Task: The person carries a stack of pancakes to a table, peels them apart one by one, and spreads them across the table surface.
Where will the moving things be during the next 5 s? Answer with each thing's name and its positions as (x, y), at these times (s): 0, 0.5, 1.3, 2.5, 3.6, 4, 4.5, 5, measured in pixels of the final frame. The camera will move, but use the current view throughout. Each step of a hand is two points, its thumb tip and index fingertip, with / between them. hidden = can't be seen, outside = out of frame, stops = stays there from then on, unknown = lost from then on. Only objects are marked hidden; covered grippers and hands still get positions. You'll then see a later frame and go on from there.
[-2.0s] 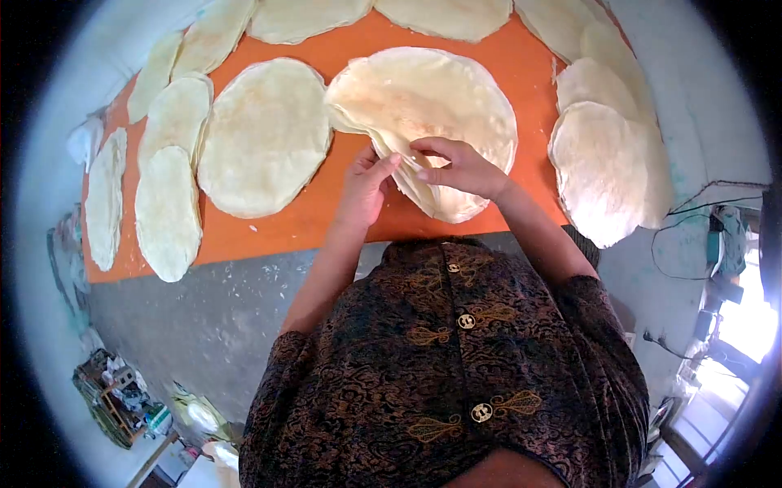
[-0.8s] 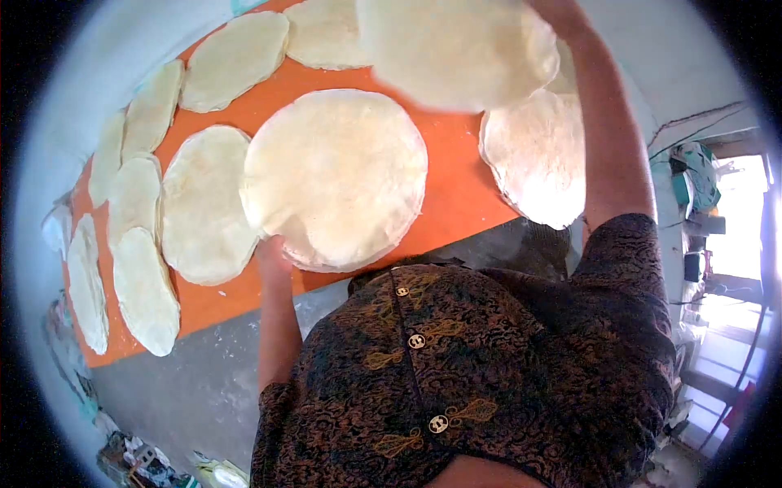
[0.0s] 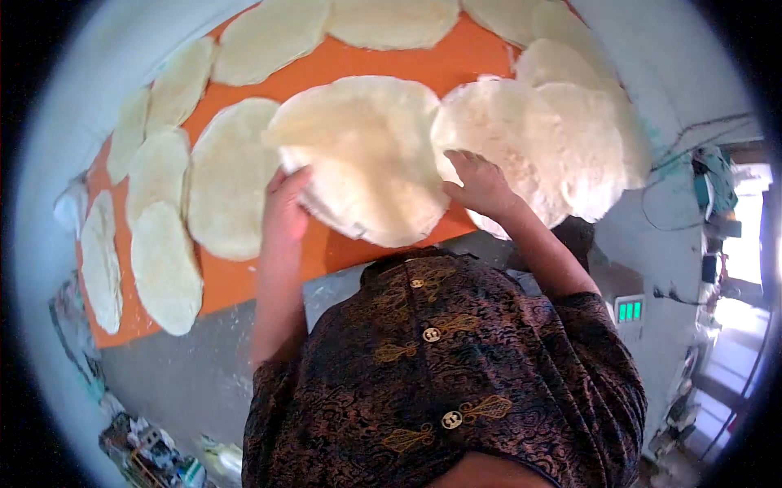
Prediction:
stack of pancakes: (364, 156) (359, 146) (346, 164) (426, 14) (467, 51) stops
stack of pancakes: (503, 16) (503, 16) (503, 16) (503, 16) outside outside (267, 147) (258, 156)
thin round pancake: (503, 152) (475, 152) stops
thin round pancake: hidden hidden (542, 12) hidden outside stops
left hand: (305, 169)/(307, 155) (331, 176)/(334, 162) (278, 205)/(282, 197) (291, 165)/(310, 163) (317, 145)/(330, 149) (308, 137)/(322, 141) (205, 194)/(223, 169) (208, 186)/(230, 167)
right hand: (446, 186)/(448, 159) (345, 197)/(346, 155) outside outside (368, 39)/(359, 23) outside (288, 205)/(286, 191) (261, 214)/(261, 177)

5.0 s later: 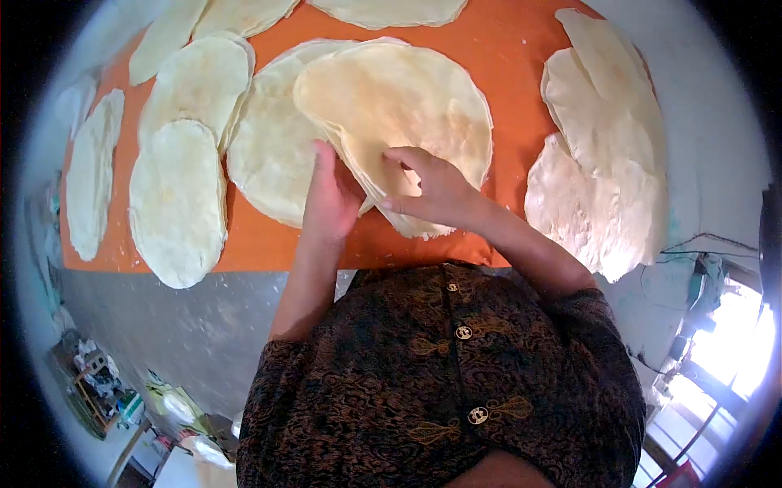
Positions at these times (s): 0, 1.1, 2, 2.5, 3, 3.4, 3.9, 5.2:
stack of pancakes: (397, 128) (428, 133) (424, 136) (417, 131) (418, 125) (418, 125) (400, 139) (405, 125)
thin round pancake: hidden hidden hidden hidden hidden (480, 132) (532, 24) (575, 6)
left hand: (326, 140)/(355, 125) (355, 149)/(366, 132) (371, 171)/(367, 141) (374, 179)/(367, 154) (352, 180)/(350, 164) (345, 161)/(348, 154) (324, 188)/(329, 180) (354, 168)/(353, 148)
right hand: (389, 202)/(393, 154) (398, 193)/(402, 163) (403, 192)/(397, 163) (400, 181)/(396, 162) (379, 183)/(387, 176) (404, 152)/(401, 149) outside (370, 195)/(367, 146)

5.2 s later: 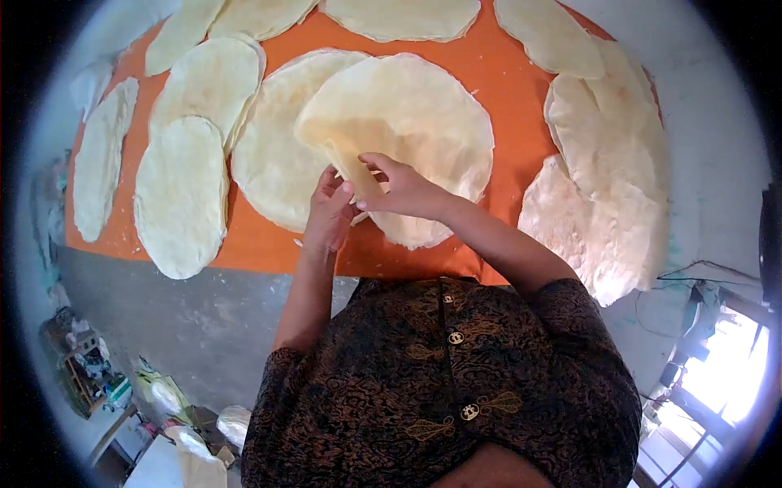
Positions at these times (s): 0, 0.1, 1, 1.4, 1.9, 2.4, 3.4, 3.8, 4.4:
stack of pancakes: (401, 140) (400, 142) (359, 178) (392, 149) (396, 146) (466, 69) (527, 178) stops
stack of pancakes: (271, 144) (271, 144) (271, 144) (271, 144) (271, 144) (271, 144) (332, 134) (279, 131) (250, 167)
thin round pancake: hidden hidden (408, 131) (593, 54) (549, 67) stops
left hand: (348, 179)/(349, 159) (349, 180)/(349, 160) (333, 192)/(343, 184) (328, 191)/(339, 184) (332, 179)/(349, 175) (271, 205)/(267, 200) (269, 167)/(268, 152) (211, 167)/(208, 140) (198, 204)/(206, 192)
right hand: (361, 206)/(363, 159) (364, 203)/(364, 162) (420, 144)/(420, 143) (646, 37)/(646, 34) (389, 205)/(392, 161) (531, 87)/(531, 76) (505, 258)/(514, 232) (427, 218)/(439, 187) (214, 241)/(229, 194)

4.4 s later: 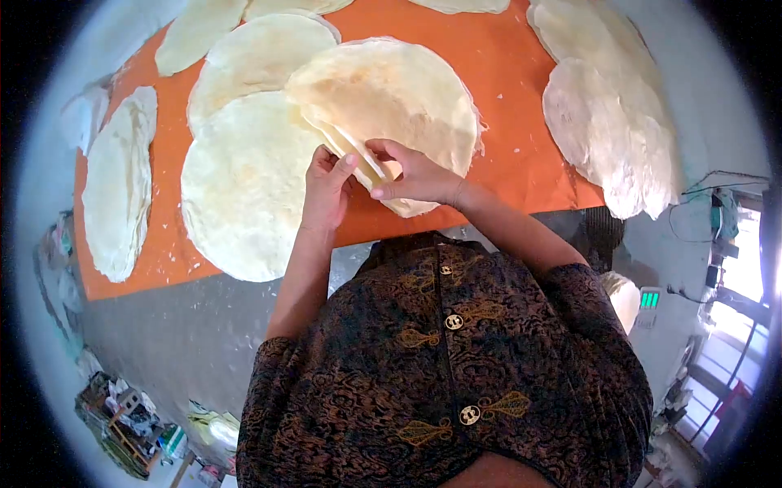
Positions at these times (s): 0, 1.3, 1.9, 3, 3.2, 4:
thin round pancake: hidden (573, 103) (557, 113) stops
thin round pancake: hidden hidden (382, 102) (553, 84) (572, 61) (555, 37)
left hand: (349, 151)/(347, 142) (328, 160)/(324, 136) (341, 149)/(338, 137) (319, 170)/(319, 159) (321, 167)/(321, 157) (345, 152)/(340, 139)
right hand: (374, 192)/(371, 144) (537, 111)/(544, 102) (379, 152)/(377, 143) (551, 99)/(553, 102) (605, 79)/(607, 77) (356, 186)/(361, 138)

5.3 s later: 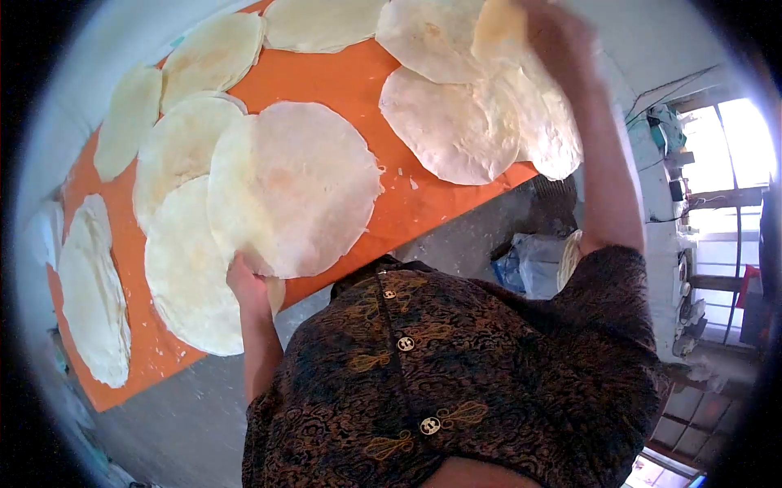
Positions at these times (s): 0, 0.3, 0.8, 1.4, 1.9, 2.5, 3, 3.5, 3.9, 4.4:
stack of pancakes: (293, 189) (294, 188) (295, 188) (295, 187) (291, 169) (412, 51) (413, 91) stops
stack of pancakes: (321, 22) (321, 22) (321, 22) (321, 22) (321, 22) (321, 22) (321, 22) (324, 8) outside (233, 190)
thin round pancake: (503, 34) (454, 147) (447, 153) (439, 145) (407, 169) stops
left hand: (240, 250)/(244, 245) (240, 249)/(245, 240) (253, 247)/(256, 238) (254, 236)/(254, 223) (225, 161)/(234, 145) (334, 65)/(355, 67) (291, 194)/(303, 191) (270, 205)/(281, 203) (270, 195)/(284, 194) (180, 259)/(198, 232)
right hand: (534, 27)/(515, 10) (447, 196)/(443, 183) (448, 150)/(441, 161) (441, 132)/(440, 130) (359, 213)/(337, 171) (471, 114)/(456, 83) (328, 60)/(333, 37) (308, 42)/(310, 37) outside (320, 124)/(295, 122)

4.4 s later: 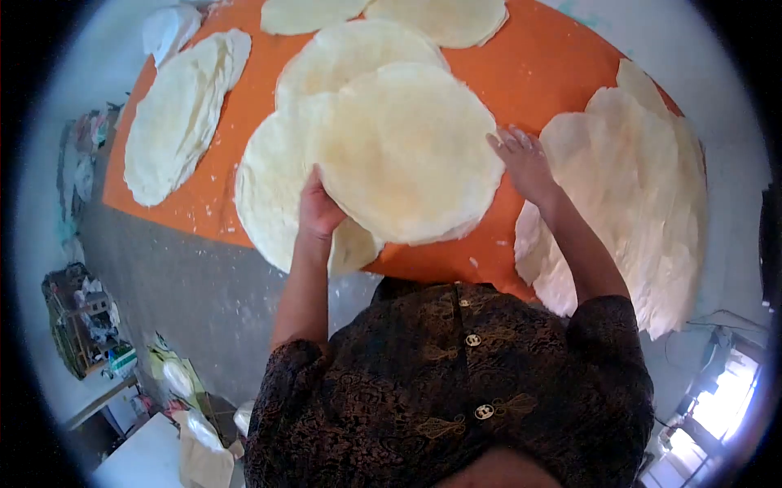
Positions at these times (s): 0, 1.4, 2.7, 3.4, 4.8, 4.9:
stack of pancakes: (409, 152) (427, 173) (404, 145) (392, 146) (386, 161) (385, 156)
thin round pancake: hidden (409, 175) (645, 82) (603, 72) hidden hidden
thin round pancake: hidden hidden hidden hidden (533, 77) (601, 42)
left hand: (306, 164)/(339, 154) (383, 203)/(389, 192) (315, 175)/(318, 173) (329, 180)/(345, 170) (301, 199)/(309, 198) (301, 200)/(307, 200)
right hand: (513, 157)/(496, 138) (411, 201)/(412, 170) (606, 52)/(611, 45) (357, 207)/(362, 163) (608, 40)/(608, 42) (649, 10)/(646, 5)

